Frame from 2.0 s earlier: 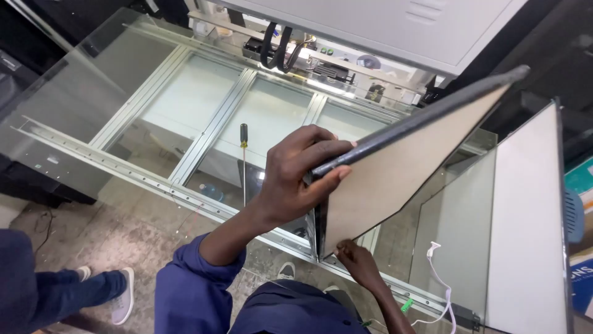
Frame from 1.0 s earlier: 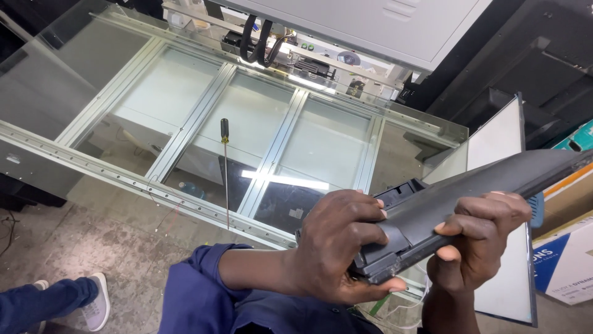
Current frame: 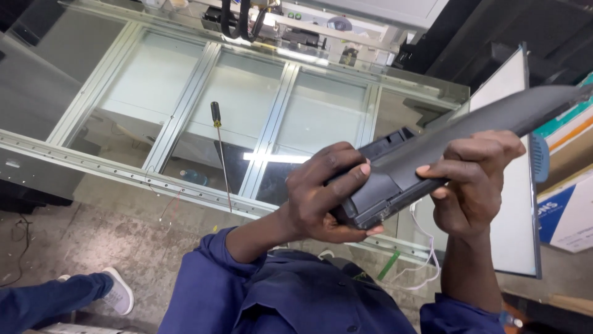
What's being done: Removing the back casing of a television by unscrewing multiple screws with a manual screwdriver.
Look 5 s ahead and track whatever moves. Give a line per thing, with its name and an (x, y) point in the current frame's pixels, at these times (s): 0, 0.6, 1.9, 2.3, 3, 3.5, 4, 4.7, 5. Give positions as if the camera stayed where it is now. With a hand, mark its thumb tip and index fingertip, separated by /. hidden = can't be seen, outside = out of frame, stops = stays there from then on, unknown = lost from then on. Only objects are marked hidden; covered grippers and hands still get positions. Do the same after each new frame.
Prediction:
black flat-screen television: (435, 158) (374, 171) (341, 184) (341, 182) (337, 177) (327, 158) (324, 151) stops
long screwdriver with black and yellow handle: (219, 137) (219, 137) (219, 137) (219, 137) (219, 137) (219, 137) (242, 153) (357, 163) (388, 182)
green circuit board with white ribbon cable: (408, 264) (408, 264) (408, 264) (408, 264) (407, 252) (415, 256) stops
thin red and black wires: (167, 212) (167, 212) (167, 212) (167, 212) (167, 212) (167, 212) (167, 212) (236, 191) (267, 182)
left hand: (380, 232)/(367, 171) (331, 236)/(349, 228) (312, 232)/(322, 233) (318, 249)/(326, 236) (322, 236)/(326, 232) (223, 189)/(218, 185) (257, 213)/(257, 210) (216, 196)/(222, 203) (287, 190)/(280, 184)
right hand: (442, 193)/(422, 166) (380, 238)/(374, 241) (336, 239)/(336, 240) (338, 240)/(337, 238) (379, 266)/(380, 261) (377, 198)/(388, 190) (284, 203)/(288, 187) (359, 175)/(350, 174) (386, 197)/(387, 188)

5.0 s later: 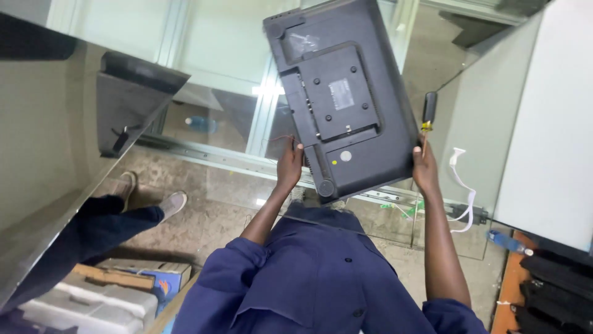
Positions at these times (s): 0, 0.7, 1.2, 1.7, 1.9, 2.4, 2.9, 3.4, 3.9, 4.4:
black flat-screen television: (341, 97) (365, 112) (408, 121) (418, 143) (433, 150) stops
long screwdriver with black and yellow handle: (425, 137) (450, 185) (465, 216) (489, 241) (495, 275) outside (548, 326) (572, 280) (556, 288) (547, 291)
thin red and black wires: (280, 139) (309, 150) (338, 155) (364, 191) (376, 208) (412, 258) (433, 182) stops
left hand: (303, 145)/(294, 137) (334, 152)/(318, 140) (368, 161)/(351, 145) (340, 223)/(345, 220) (327, 258)/(316, 272) (387, 268)/(387, 278) (405, 191)/(401, 170) (359, 302)/(355, 287) (353, 284)/(348, 285) (316, 268)/(314, 271)
right hand: (418, 148)/(419, 136) (430, 190)/(432, 175) (448, 216)/(455, 203) (476, 230)/(476, 211) (480, 255)/(474, 232) (463, 308)/(451, 288) (499, 293)/(482, 275) (511, 248)/(485, 234) (500, 255)/(473, 240) (493, 255)/(467, 242)

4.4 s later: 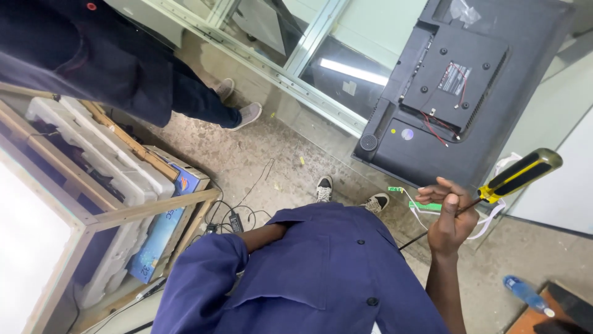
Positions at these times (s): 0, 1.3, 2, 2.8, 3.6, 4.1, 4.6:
long screwdriver with black and yellow handle: (478, 200) (479, 197) (534, 206) (550, 252) (515, 230) (488, 207) (485, 214)
handful of small black screws: hidden hidden hidden (384, 183) (370, 172) (361, 168) (353, 163)
left hand: (296, 189)/(294, 194) (304, 209)/(299, 215) (338, 214)/(337, 217) (366, 152)/(412, 138) (358, 141)/(406, 133) (370, 154)/(387, 145) (349, 133)/(390, 130)
right hand: (455, 194)/(437, 181) (452, 193)/(438, 179) (499, 203)/(478, 183) outside outside/(577, 255) (577, 249)/(545, 230) (576, 260)/(540, 238)

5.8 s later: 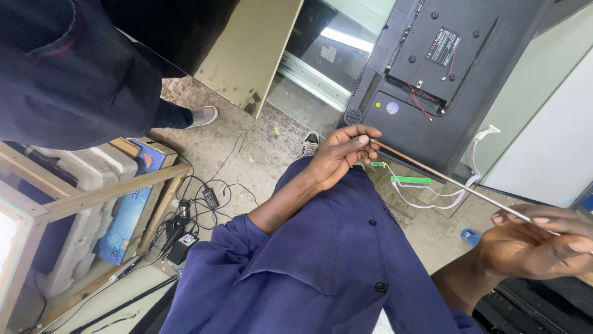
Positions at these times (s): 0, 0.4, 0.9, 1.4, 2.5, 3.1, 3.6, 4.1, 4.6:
long screwdriver with black and yellow handle: (496, 204) (497, 201) (490, 195) (484, 179) (465, 139) (456, 133) stops
small black screw: (369, 139) (364, 142) (345, 148) (332, 133) (360, 107) stops
left hand: (368, 139)/(379, 136) (361, 141)/(370, 140) (343, 147)/(350, 146) (322, 133)/(340, 130) (338, 139)/(334, 130) (349, 139)/(332, 130) stops
right hand: (582, 246)/(546, 222) (573, 238)/(542, 217) (525, 200)/(506, 192) (451, 169)/(447, 164) (429, 125)/(423, 128) (420, 120)/(413, 122) stops

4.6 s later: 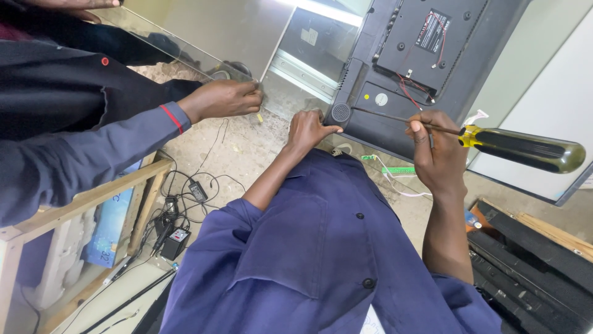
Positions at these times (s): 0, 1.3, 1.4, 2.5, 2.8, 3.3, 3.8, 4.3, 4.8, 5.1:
long screwdriver with black and yellow handle: (456, 133) (415, 94) (408, 97) (386, 79) (426, 93) (435, 101) (435, 104) (457, 112) (472, 125) (474, 126)
left hand: (342, 132)/(321, 126) (342, 132)/(320, 125) (342, 130)/(318, 127) (357, 102)/(341, 109) (360, 102)/(346, 112) (341, 114)/(328, 98) (344, 114)/(332, 98) (342, 113)/(333, 97) (347, 123)/(328, 109) (347, 122)/(327, 111)
right hand: (417, 120)/(408, 123) (391, 97)/(383, 98) (381, 98)/(385, 104) (361, 92)/(392, 116) (455, 108)/(384, 57) (474, 111)/(428, 79) (415, 119)/(459, 83) (524, 121)/(478, 80) (541, 143)/(495, 103) (543, 144)/(500, 104)

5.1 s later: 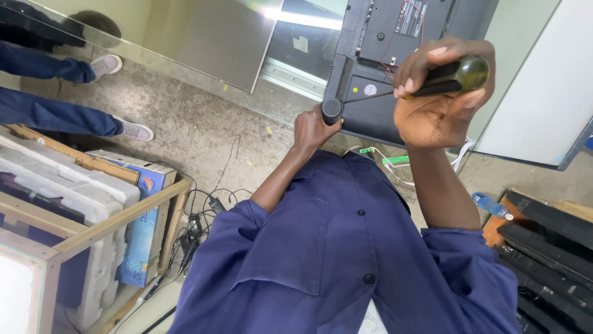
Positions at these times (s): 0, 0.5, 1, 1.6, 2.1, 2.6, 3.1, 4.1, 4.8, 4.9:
long screwdriver with black and yellow handle: (415, 87) (417, 89) (476, 134) (494, 157) (487, 134) (483, 117) (500, 194) (500, 194) (499, 183) (499, 183)
handful of small black screws: hidden hidden hidden (316, 127) (340, 131) (341, 135) (341, 130) (339, 133) hidden hidden
left hand: (341, 119)/(321, 111) (343, 120)/(321, 109) (325, 102)/(342, 114) (307, 107)/(326, 105) (326, 104)/(369, 90) (357, 116)/(375, 92) (352, 116)/(367, 89) (351, 117)/(364, 93) (355, 124)/(359, 121) (354, 122)/(359, 121)
right hand: (476, 92)/(436, 63) (485, 95)/(442, 65) outside/(566, 133) outside/(539, 173) (555, 177)/(550, 122) (455, 112)/(449, 108) (534, 205)/(545, 211) (509, 196)/(523, 201) (529, 195)/(544, 196) (526, 195)/(542, 197)

